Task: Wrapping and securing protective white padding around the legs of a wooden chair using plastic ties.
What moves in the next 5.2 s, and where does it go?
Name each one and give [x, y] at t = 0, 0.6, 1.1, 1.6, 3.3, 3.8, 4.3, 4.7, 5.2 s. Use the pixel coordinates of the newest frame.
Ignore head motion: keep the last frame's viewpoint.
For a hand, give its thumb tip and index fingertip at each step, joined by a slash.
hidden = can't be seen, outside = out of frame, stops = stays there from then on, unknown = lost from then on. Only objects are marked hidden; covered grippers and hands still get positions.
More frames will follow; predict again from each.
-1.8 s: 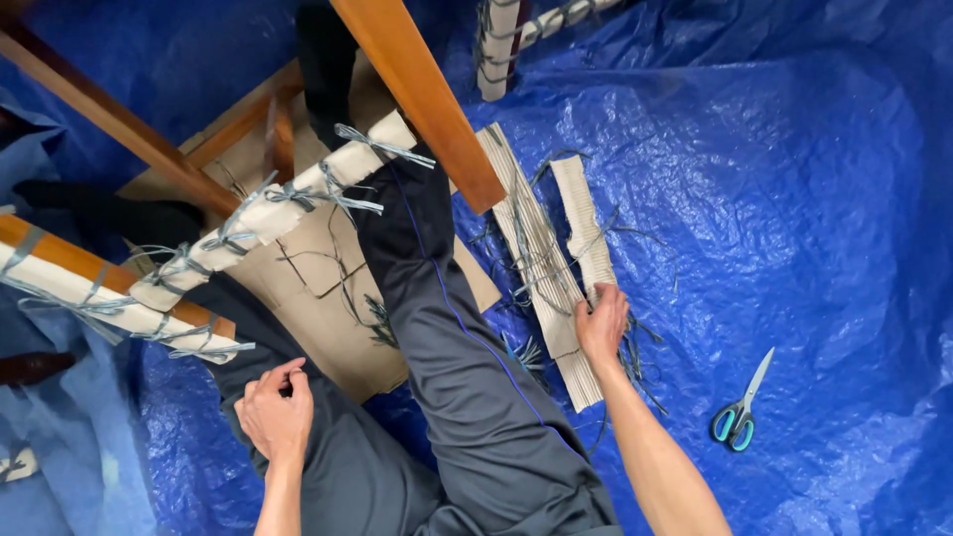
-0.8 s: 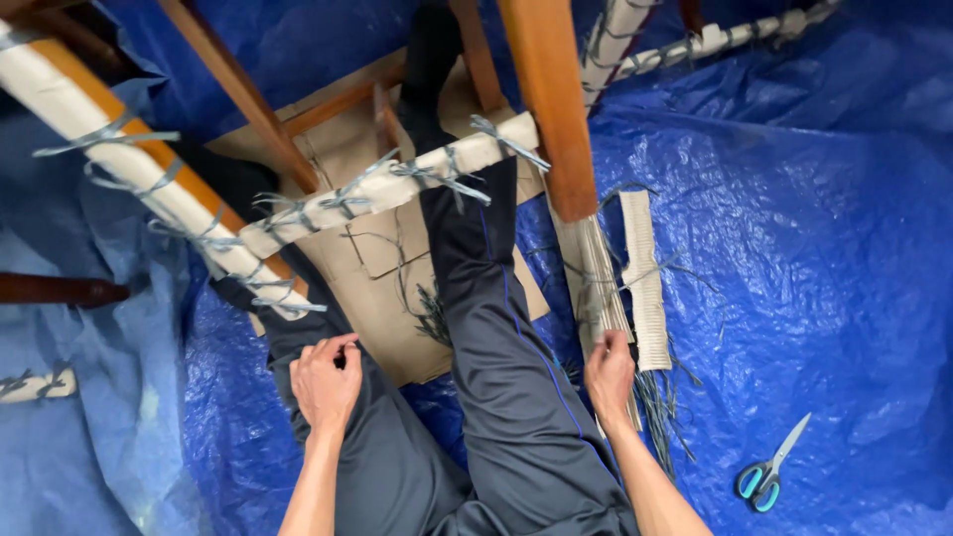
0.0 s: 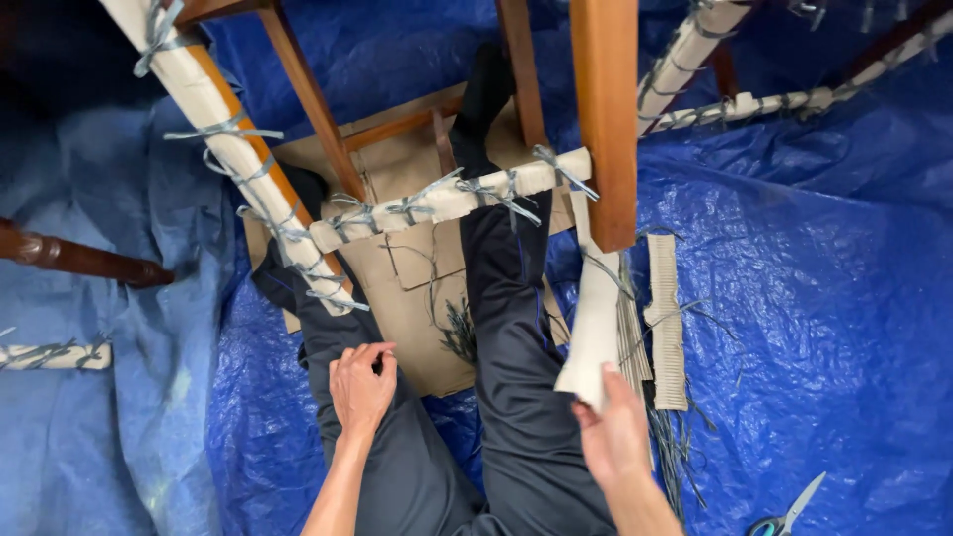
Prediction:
wide white corrugated padding strip: [596, 295] [614, 357] [600, 349] [603, 139] [611, 77] [602, 85] [618, 87] [618, 69] [623, 67]
gray-blue plastic tie: [660, 228] [660, 228] [660, 228] [660, 228] [660, 228] [660, 228] [713, 238] [737, 187] [626, 135]
left hand: [388, 352]/[393, 347] [581, 346]/[587, 336] [601, 352]/[594, 343] [601, 209]/[592, 165] unknown
right hand: [610, 367]/[596, 365] [576, 445]/[580, 418] [534, 453]/[532, 425] [634, 301]/[637, 285] [605, 189]/[653, 157] [644, 200]/[658, 176] [709, 266]/[732, 274] [745, 203]/[746, 207] [633, 93]/[634, 91]

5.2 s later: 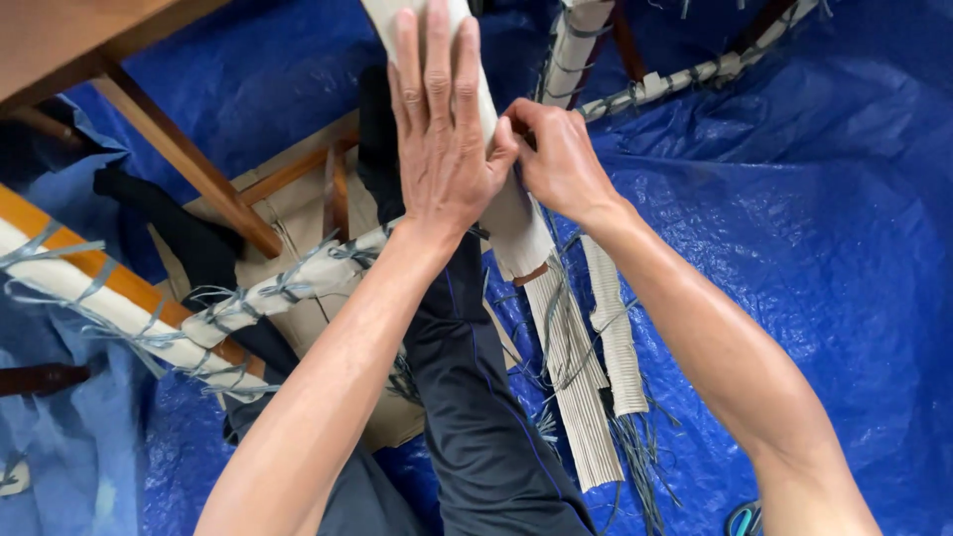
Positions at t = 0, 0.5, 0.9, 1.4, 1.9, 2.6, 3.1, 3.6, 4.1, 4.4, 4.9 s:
wide white corrugated padding strip: [479, 112] [456, 99] [469, 105] [457, 101] [465, 107] [464, 94] stops
gray-blue plastic tie: [524, 161] [527, 159] hidden hidden hidden [542, 192] [520, 178] [545, 145] [536, 159] [538, 150] [549, 171]
left hand: [495, 123]/[459, 34] [504, 125]/[477, 48] [496, 128]/[483, 42] [456, 161]/[470, 138] [447, 173]/[436, 169] [488, 194]/[485, 185] [502, 191]/[498, 177] [522, 179]/[511, 165] [520, 171]/[519, 150] [523, 167]/[522, 153] [535, 187]/[535, 167]
right hand: [509, 128]/[511, 124] [517, 138]/[508, 133] [503, 141]/[499, 144] [490, 160]/[498, 140] [488, 161]/[516, 132] [541, 178]/[519, 165] [531, 174]/[517, 162] [578, 133]/[561, 131] [563, 151]/[556, 145] [541, 163]/[540, 150] [533, 157]/[529, 151]

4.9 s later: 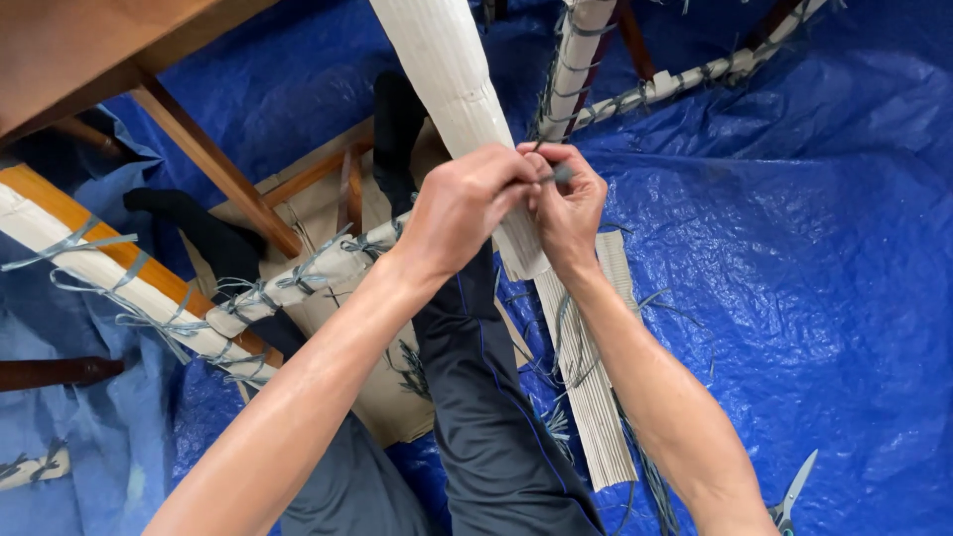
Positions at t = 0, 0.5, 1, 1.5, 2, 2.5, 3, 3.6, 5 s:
gray-blue plastic tie: [548, 173] [535, 170] [521, 167] [526, 161] [504, 169] [500, 172] [505, 167] [523, 153] [517, 165]
left hand: [532, 187]/[531, 169] [547, 144]/[538, 138] [500, 159]/[508, 134] [514, 158]/[502, 158] [482, 192]/[480, 183] [479, 190]/[476, 186] [497, 180]/[486, 174] [516, 162]/[502, 147] [497, 152]/[510, 126]
right hand: [534, 160]/[530, 154] [525, 162]/[514, 174] [525, 174]/[519, 158] [527, 159]/[529, 148] [523, 146]/[515, 152] [517, 149]/[511, 154] [522, 144]/[519, 152] [519, 154]/[509, 166] [518, 165]/[523, 156]

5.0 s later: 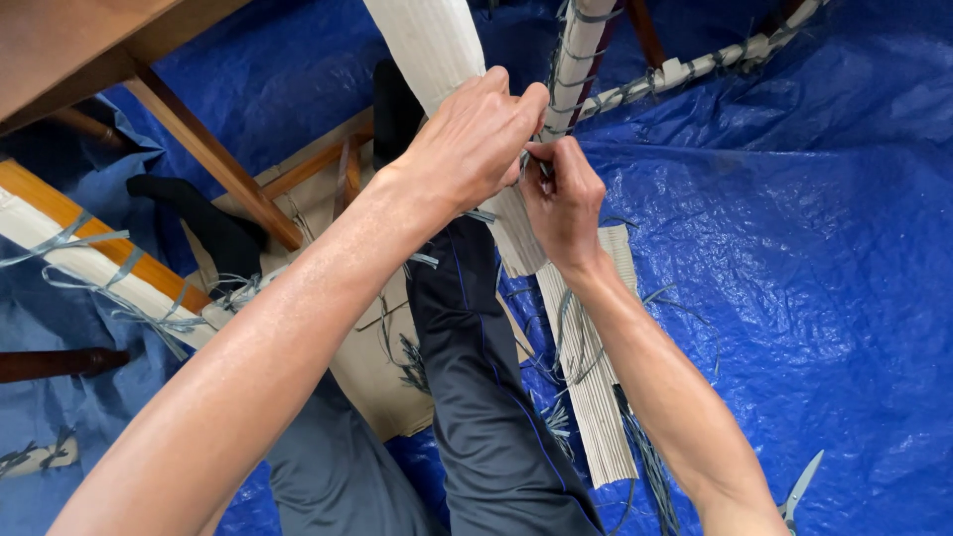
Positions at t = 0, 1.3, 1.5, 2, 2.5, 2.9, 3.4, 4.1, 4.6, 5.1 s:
gray-blue plastic tie: [529, 159] [522, 162] [514, 162] [515, 157] [539, 153] [510, 160] [529, 140] [516, 179] [526, 167] [512, 169]
left hand: [508, 145]/[522, 118] [505, 175]/[506, 169] [497, 178]/[500, 173] [493, 189]/[500, 178] [536, 157]/[526, 143] [502, 164]/[492, 151] [514, 162]/[503, 156] [520, 154]/[536, 119] [508, 153]/[529, 103] [520, 148]/[521, 139]
right hand: [530, 159]/[535, 150] [538, 124]/[537, 133] [533, 131]/[527, 137] [534, 145]/[525, 150] [525, 157]/[517, 151] [525, 144]/[519, 161] [527, 143]/[526, 165] [528, 171]/[533, 164] [523, 169]/[532, 154] [526, 159]/[540, 159]

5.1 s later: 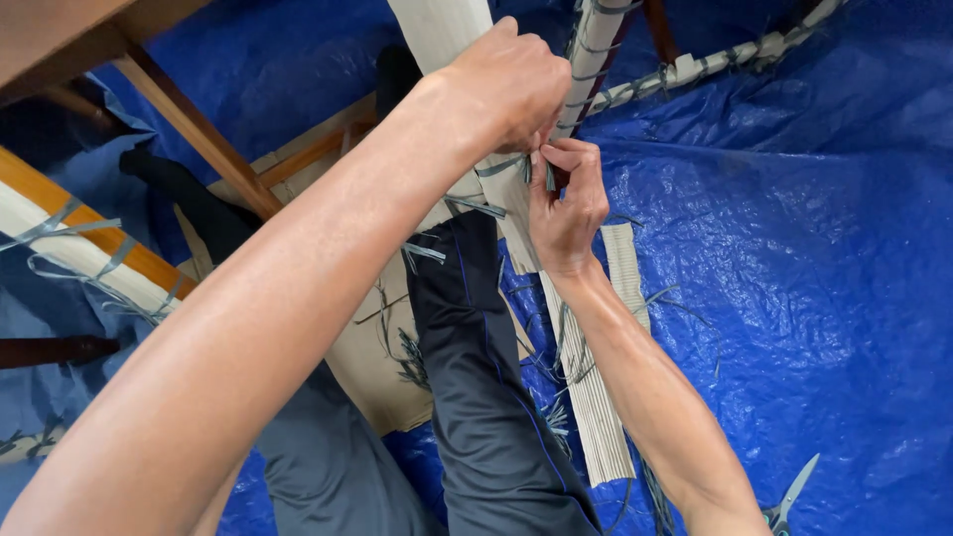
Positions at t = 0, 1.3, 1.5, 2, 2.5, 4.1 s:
gray-blue plastic tie: [520, 162] [518, 162] [549, 175] [531, 170] stops
left hand: [529, 141]/[531, 132] [534, 158]/[538, 127] [530, 137]/[547, 123] [361, 465]/[356, 450] [312, 472]/[300, 446] outside/[474, 525]
right hand: [536, 153]/[550, 153] [536, 173]/[547, 171] [547, 209]/[567, 191] [491, 399]/[489, 387] [453, 415]/[472, 379] [606, 393]/[620, 379]

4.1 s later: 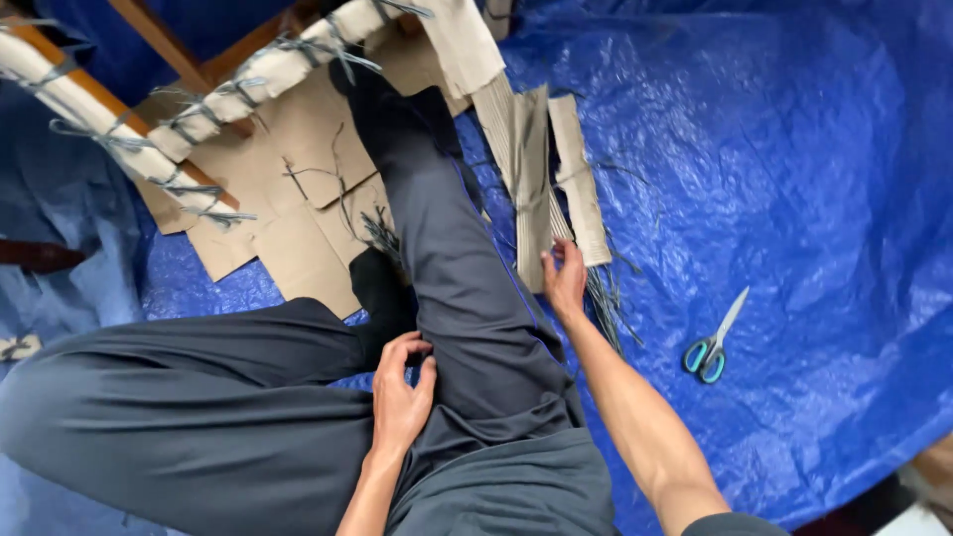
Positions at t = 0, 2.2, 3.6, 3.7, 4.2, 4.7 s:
gray-blue plastic tie: hidden outside outside outside outside [409, 63]
left hand: [430, 362]/[424, 346] [183, 356]/[194, 351] outside outside outside outside
right hand: [549, 258]/[561, 244] outside outside outside outside [410, 120]/[394, 114]

